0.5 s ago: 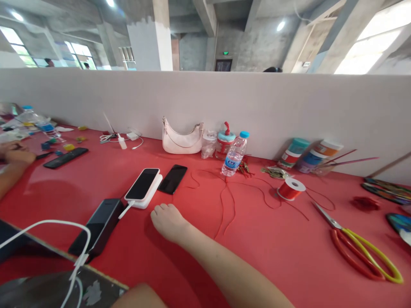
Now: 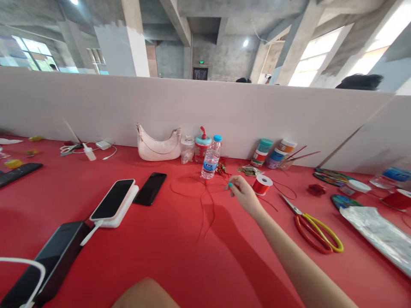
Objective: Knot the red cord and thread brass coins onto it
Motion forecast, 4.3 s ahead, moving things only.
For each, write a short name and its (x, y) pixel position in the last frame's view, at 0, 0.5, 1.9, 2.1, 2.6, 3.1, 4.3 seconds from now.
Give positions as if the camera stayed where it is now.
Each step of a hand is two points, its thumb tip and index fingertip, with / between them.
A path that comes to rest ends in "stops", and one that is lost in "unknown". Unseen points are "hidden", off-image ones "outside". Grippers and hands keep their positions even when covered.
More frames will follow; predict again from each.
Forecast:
right hand: (228, 187)/(227, 185) (236, 185)/(232, 192) (217, 191)/(213, 191) (217, 192)/(215, 192) (212, 192)/(209, 191) (209, 191)/(204, 188) (211, 192)/(205, 186)

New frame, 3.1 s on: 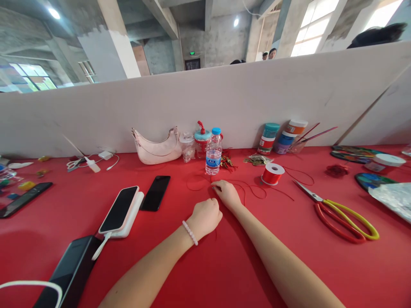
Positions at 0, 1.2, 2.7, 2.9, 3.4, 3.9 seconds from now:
left hand: (216, 210)/(214, 210) (204, 186)/(207, 182) (143, 174)/(141, 173) (148, 170)/(149, 165) (182, 182)/(183, 182) (166, 176)/(166, 175)
right hand: (216, 188)/(210, 185) (218, 189)/(211, 183) (222, 185)/(219, 175) (222, 185)/(220, 175) (222, 185)/(220, 175) (221, 187)/(220, 183)

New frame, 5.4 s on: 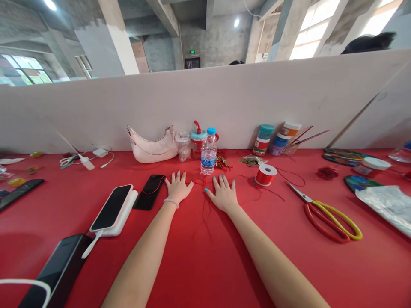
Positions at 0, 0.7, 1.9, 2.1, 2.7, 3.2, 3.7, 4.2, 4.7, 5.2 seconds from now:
left hand: (193, 181)/(185, 171) (190, 180)/(185, 172) (203, 188)/(195, 173) (202, 189)/(201, 175) (202, 188)/(201, 176) (204, 190)/(206, 181) (203, 189)/(208, 182) (203, 188)/(207, 182) (200, 185)/(203, 184) (200, 185)/(201, 184)

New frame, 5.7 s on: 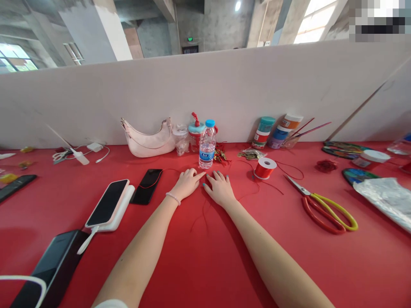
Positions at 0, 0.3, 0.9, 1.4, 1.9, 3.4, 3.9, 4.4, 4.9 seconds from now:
left hand: (198, 181)/(204, 173) (198, 181)/(204, 175) (203, 184)/(204, 176) (159, 186)/(149, 172) (148, 197)/(140, 182) (206, 196)/(200, 182) (207, 198)/(202, 183) (196, 187)/(195, 193) (145, 185)/(146, 186)

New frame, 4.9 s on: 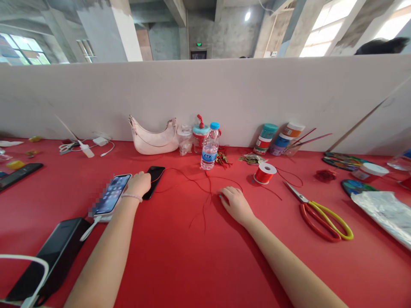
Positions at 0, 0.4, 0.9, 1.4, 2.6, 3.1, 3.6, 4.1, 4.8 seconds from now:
left hand: (147, 181)/(149, 182) (175, 166)/(179, 161) (180, 184)/(184, 186) (193, 193)/(194, 195) (193, 194)/(196, 195) (199, 193)/(198, 194) (202, 196)/(202, 197) (204, 197)/(208, 196) (205, 200)/(210, 200)
right hand: (223, 196)/(218, 195) (223, 196)/(218, 196) (212, 208)/(204, 206) (213, 205)/(210, 209) (215, 205)/(211, 208) (216, 200)/(210, 202) (223, 196)/(219, 199) stops

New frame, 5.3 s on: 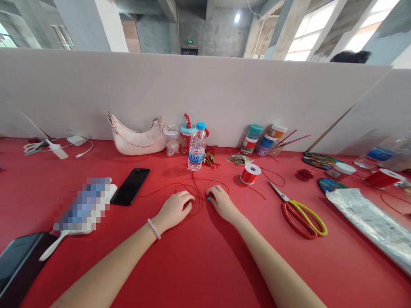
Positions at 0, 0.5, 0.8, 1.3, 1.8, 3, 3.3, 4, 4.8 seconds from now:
red cord: (198, 191) (200, 191) (204, 188) (199, 185) (199, 185) (199, 185) (196, 183) (195, 178) (194, 178)
left hand: (190, 201)/(196, 200) (180, 189)/(181, 180) (179, 192)/(169, 180) (180, 193)/(167, 181) (183, 195)/(177, 179) (181, 194)/(170, 181) (182, 194)/(172, 181) (183, 195)/(181, 181) (181, 192)/(171, 178)
right hand: (212, 197)/(206, 196) (232, 183)/(232, 183) (257, 179)/(258, 183) (228, 183)/(230, 174) (225, 182)/(228, 172) (215, 190)/(224, 181) (218, 189)/(232, 182) (216, 190)/(222, 178) (217, 190)/(228, 179)

